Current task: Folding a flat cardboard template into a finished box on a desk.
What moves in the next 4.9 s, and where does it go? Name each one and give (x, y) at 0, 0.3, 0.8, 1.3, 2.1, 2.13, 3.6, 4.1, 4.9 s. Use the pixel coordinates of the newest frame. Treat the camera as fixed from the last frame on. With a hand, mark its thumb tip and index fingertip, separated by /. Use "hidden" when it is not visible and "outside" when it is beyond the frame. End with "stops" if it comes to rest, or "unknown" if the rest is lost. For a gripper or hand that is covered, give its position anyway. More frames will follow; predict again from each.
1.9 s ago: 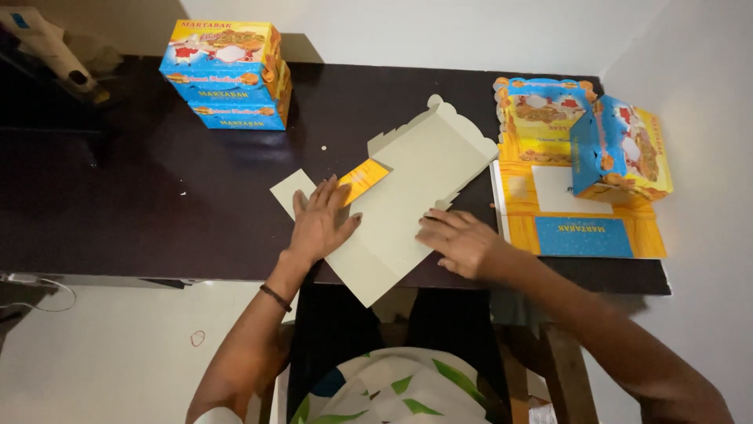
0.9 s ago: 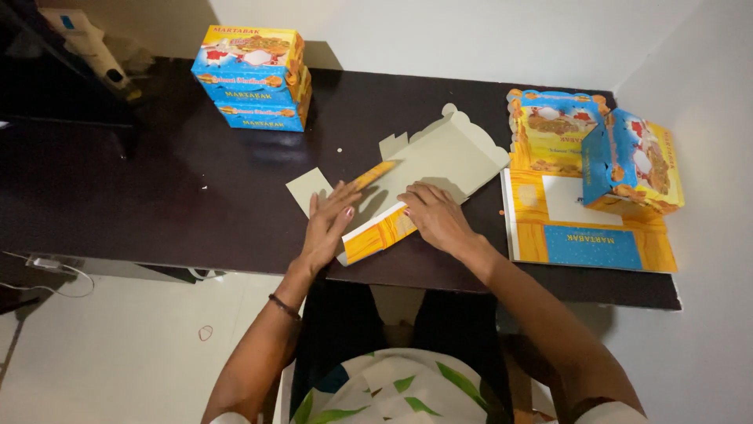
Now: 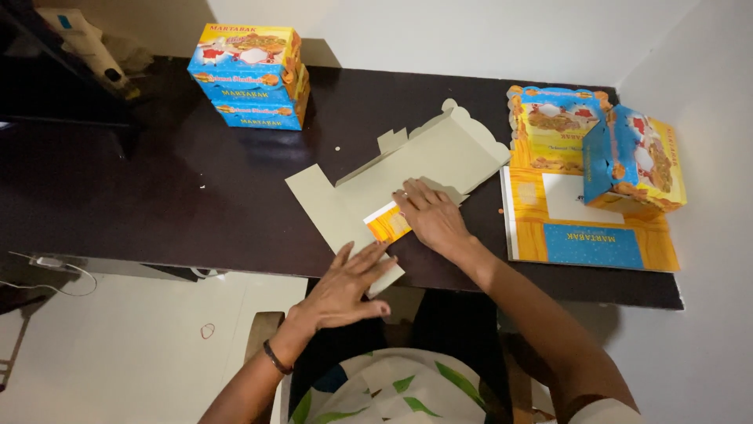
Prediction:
cardboard box template with beige inside: (402, 184) (400, 180) (400, 180) (403, 185) (403, 187) (404, 187) (415, 173) stops
left hand: (396, 310)/(398, 260) (399, 272)/(396, 232) (400, 281)/(394, 232) (371, 293)/(384, 265) (359, 259)/(364, 257) (360, 257)/(366, 255) (399, 224)/(397, 225) (401, 224)/(397, 233) (393, 234)/(405, 222)
right hand: (401, 214)/(397, 196) (399, 214)/(396, 199) (402, 214)/(394, 197) (417, 205)/(422, 202) (438, 232)/(435, 230) (439, 232)/(435, 231) (409, 245)/(410, 251) (408, 237)/(403, 237) (405, 237)/(400, 233)

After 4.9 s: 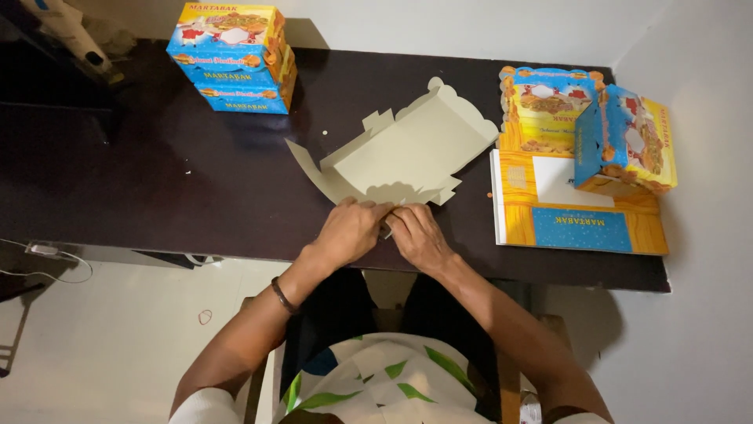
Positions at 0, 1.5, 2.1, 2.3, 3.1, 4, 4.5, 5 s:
cardboard box template with beige inside: (399, 155) (395, 149) (390, 148) (386, 148) (381, 148) (373, 147) stops

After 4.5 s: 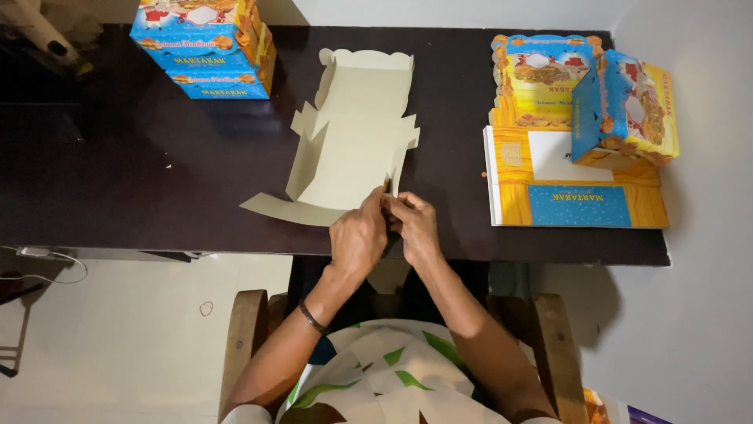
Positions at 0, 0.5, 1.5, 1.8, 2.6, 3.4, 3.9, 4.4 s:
left hand: (376, 216)/(378, 187) (378, 214)/(379, 186) (378, 206)/(380, 195) (378, 206)/(382, 197) (380, 204)/(381, 190) stops

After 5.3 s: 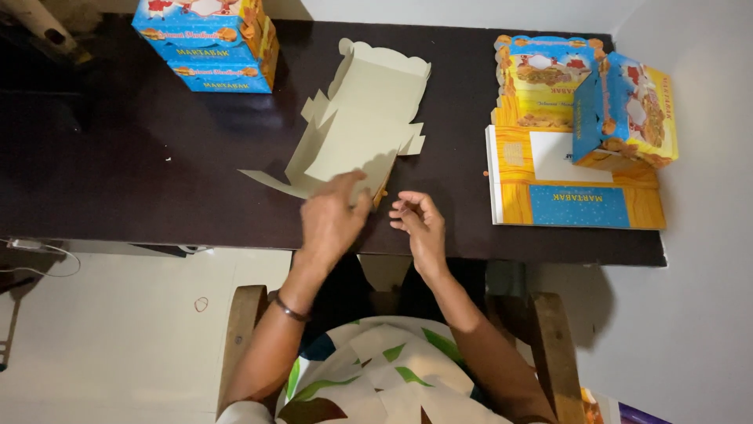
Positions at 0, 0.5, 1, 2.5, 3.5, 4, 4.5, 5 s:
cardboard box template with beige inside: (364, 122) (361, 125) (359, 127) (373, 126) (374, 132) (365, 141) (361, 138) (357, 141)
left hand: (367, 193)/(366, 178) (244, 172)/(218, 153) (250, 173)/(237, 156) (380, 239)/(388, 226) (399, 194)/(406, 184) (385, 206)/(389, 212) (382, 210)/(386, 214) (387, 219)/(390, 223)
right hand: (403, 210)/(400, 195) (372, 224)/(366, 200) (368, 223)/(360, 200) (450, 196)/(445, 170) (434, 225)/(437, 218) (442, 216)/(445, 214) (449, 215)/(448, 213) (445, 210)/(444, 205)

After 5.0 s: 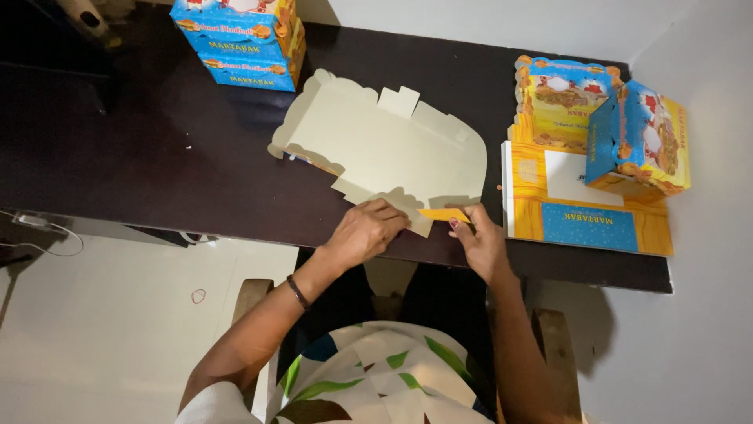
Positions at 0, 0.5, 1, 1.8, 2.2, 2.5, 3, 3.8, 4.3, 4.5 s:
cardboard box template with beige inside: (378, 146) (371, 154) (353, 165) (355, 167) (354, 168) (354, 168) (352, 169) stops
left hand: (401, 225)/(404, 228) (409, 222)/(413, 227) (414, 215)/(421, 213) (423, 215)/(425, 207) (425, 207)/(419, 212) (425, 209)/(426, 202) (423, 213)/(421, 205) (423, 215)/(425, 210) (421, 221)/(421, 216) (420, 225)/(422, 222)
right hand: (458, 220)/(457, 216) (434, 210)/(436, 206) (448, 212)/(439, 189) (432, 224)/(430, 221) (434, 223)/(428, 223) (431, 225)/(427, 224) (431, 227)/(428, 226) (433, 225)/(429, 230) stops

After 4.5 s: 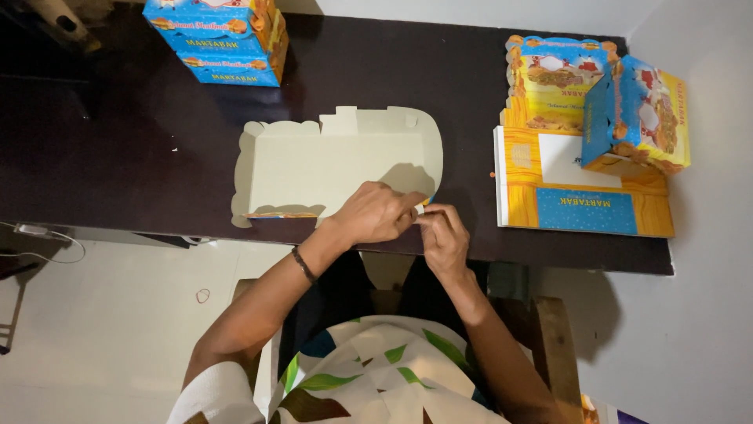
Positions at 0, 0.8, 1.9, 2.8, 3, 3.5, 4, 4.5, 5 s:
cardboard box template with beige inside: (338, 166) (336, 170) (335, 170) (333, 184) stops
right hand: (424, 216)/(419, 222) (426, 218)/(419, 216) (425, 216)/(425, 215) (425, 210)/(433, 209) (427, 210)/(430, 210) (428, 211)/(428, 213) (427, 209)/(429, 208) (427, 207)/(426, 208) (428, 212)/(427, 194)

